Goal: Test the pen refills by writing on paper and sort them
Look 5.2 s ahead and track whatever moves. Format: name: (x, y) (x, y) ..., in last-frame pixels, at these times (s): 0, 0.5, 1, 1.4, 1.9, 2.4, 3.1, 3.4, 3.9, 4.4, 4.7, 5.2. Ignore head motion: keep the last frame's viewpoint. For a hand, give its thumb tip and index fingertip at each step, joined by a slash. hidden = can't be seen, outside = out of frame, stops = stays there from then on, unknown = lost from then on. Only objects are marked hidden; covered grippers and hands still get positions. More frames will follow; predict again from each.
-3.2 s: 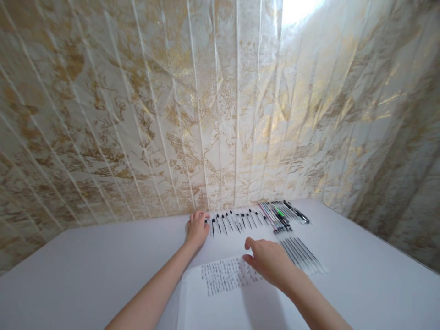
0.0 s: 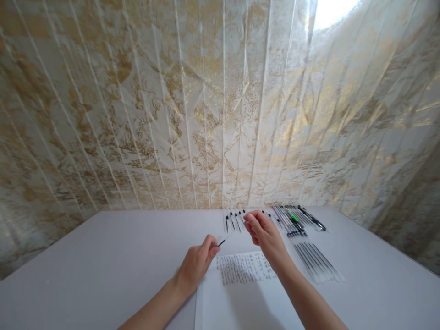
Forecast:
clear pen barrel: (224, 239) (217, 245) (216, 252) (218, 244) (220, 244) (221, 249) (220, 252) (223, 254) (222, 250) stops
black ink refill: (220, 244) (232, 234) (230, 239) hidden hidden hidden hidden hidden hidden hidden hidden hidden
small black end plug: hidden hidden hidden (243, 238) hidden hidden (229, 246) (228, 252) hidden hidden hidden hidden
left hand: (215, 247)/(214, 254) (220, 250)/(217, 258) (222, 252)/(218, 261) (219, 249)/(215, 257) (219, 250)/(217, 257) (220, 253)/(217, 261) stops
right hand: (246, 214)/(245, 221) (251, 215)/(248, 224) (244, 220)/(243, 230) (241, 239)/(239, 228) (235, 230)/(235, 240) (228, 244)/(231, 247) (233, 249)/(226, 248) (233, 250)/(230, 258) (228, 243)/(232, 250) (228, 244)/(232, 250) (228, 244)/(237, 262) (227, 244)/(232, 254)

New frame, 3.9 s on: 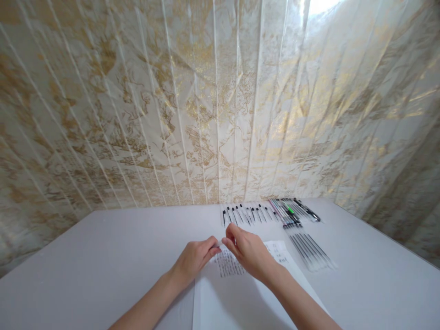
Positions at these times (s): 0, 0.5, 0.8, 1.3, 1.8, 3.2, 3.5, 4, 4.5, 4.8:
clear pen barrel: (219, 244) (219, 244) (220, 245) (219, 244) (221, 246) (229, 234) (236, 223) (236, 227) (234, 259) (237, 259)
small black end plug: hidden hidden hidden hidden hidden (247, 221) (250, 224) (257, 230) (248, 256) (252, 255)
left hand: (218, 248)/(213, 257) (220, 248)/(215, 257) (220, 250)/(215, 258) (220, 249)/(216, 256) (220, 250)/(216, 258) (226, 250)/(220, 255) (202, 224)/(205, 238) (211, 246)/(211, 247) (209, 254)/(211, 255) (208, 251)/(211, 254)
right hand: (225, 237)/(229, 243) (225, 238)/(229, 244) (224, 238)/(234, 255) (224, 238)/(229, 248) (226, 236)/(230, 248) (235, 221)/(239, 231) (251, 214)/(245, 218) (239, 219)/(231, 223) (222, 264)/(221, 264) (222, 263)/(220, 266)

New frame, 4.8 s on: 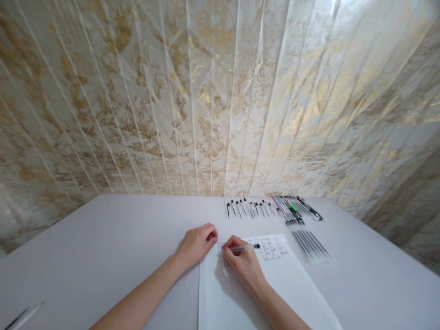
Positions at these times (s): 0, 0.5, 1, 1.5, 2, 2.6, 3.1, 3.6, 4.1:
clear pen barrel: (242, 248) (239, 247) (239, 246) (239, 246) (238, 246) (240, 246) (239, 247) (246, 233) (252, 235)
small black end plug: (256, 246) (253, 245) (252, 241) (251, 242) (251, 242) (253, 241) (251, 242) (266, 231) (274, 239)
left hand: (213, 239)/(216, 242) (213, 238)/(216, 240) (215, 236)/(216, 240) (215, 236)/(216, 241) (214, 236)/(216, 241) (215, 235)/(216, 241) (217, 233)/(215, 239) (211, 218)/(226, 218) (205, 208)/(220, 215)
right hand: (228, 251)/(225, 254) (225, 250)/(224, 251) (226, 252)/(227, 256) (226, 253)/(226, 256) (226, 253)/(227, 256) (227, 253)/(227, 255) (227, 254)/(227, 256) (229, 235)/(230, 236) (235, 234)/(231, 234)

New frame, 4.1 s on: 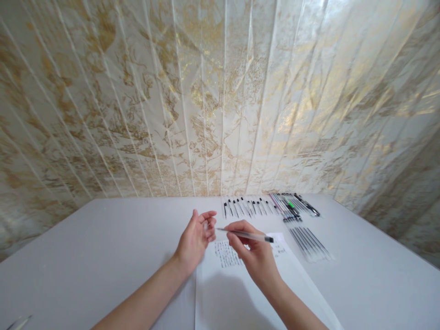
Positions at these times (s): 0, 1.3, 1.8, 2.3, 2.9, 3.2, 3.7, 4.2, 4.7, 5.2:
clear pen barrel: (247, 236) (245, 222) (323, 238) (325, 244) hidden hidden hidden (328, 243) stops
small black end plug: (269, 239) (252, 203) hidden hidden hidden hidden hidden hidden hidden hidden
clear pen barrel: hidden hidden hidden hidden hidden hidden hidden hidden (202, 225) (219, 214)
black ink refill: hidden hidden (227, 211) (227, 211) (227, 211) (226, 209) (216, 220) (208, 227) (199, 230) (218, 221)
small black end plug: hidden hidden (228, 203) (228, 203) (223, 210) (221, 213) (218, 218) (211, 230) (211, 230) hidden
left hand: (199, 210)/(215, 216) (224, 235)/(236, 232) (240, 277)/(242, 253) (240, 275)/(240, 252) (231, 211)/(231, 203) (228, 210)/(229, 206) (217, 220)/(222, 220) (205, 231)/(209, 226) (193, 232)/(195, 236) (215, 225)/(215, 230)
right hand: (230, 235)/(226, 236) (241, 226)/(240, 237) (319, 229)/(326, 243) (323, 229)/(320, 237) (285, 207)/(281, 212) (286, 208)/(282, 212) (278, 212)/(274, 216) (236, 215)/(226, 213) (221, 223)/(215, 223) (227, 204)/(227, 211)

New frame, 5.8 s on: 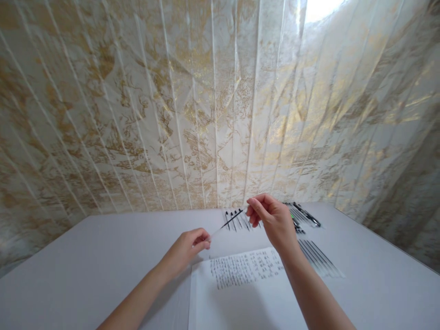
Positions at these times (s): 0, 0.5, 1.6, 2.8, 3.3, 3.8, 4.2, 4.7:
black ink refill: (230, 220) (217, 232) hidden hidden hidden hidden hidden hidden
left hand: (210, 243)/(209, 247) (212, 242)/(212, 247) (198, 239)/(206, 241) (204, 240)/(215, 239) (208, 240)/(217, 235) stops
right hand: (250, 198)/(252, 209) (226, 217)/(225, 223) (222, 230)/(216, 228) (223, 228)/(225, 241) (223, 224)/(225, 235) (226, 222)/(230, 240) (225, 223)/(232, 243) (225, 223)/(228, 234)

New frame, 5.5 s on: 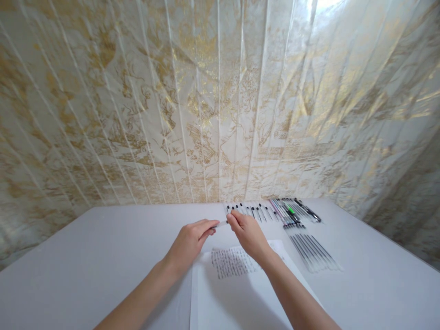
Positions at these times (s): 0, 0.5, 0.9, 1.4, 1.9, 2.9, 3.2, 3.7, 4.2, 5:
clear pen barrel: (219, 225) (229, 225) (244, 234) (240, 260) (235, 266) (232, 261) stops
small black end plug: hidden (239, 215) (263, 228) (256, 254) (249, 260) (246, 251) stops
left hand: (213, 230)/(222, 226) (224, 235)/(224, 232) (217, 248)/(222, 250) (209, 248)/(216, 250) (212, 256)/(214, 261) stops
right hand: (228, 215)/(235, 229) (226, 223)/(229, 231) (233, 234)/(230, 241) (227, 269)/(227, 269) (222, 272)/(223, 275) (220, 272)/(218, 273) stops

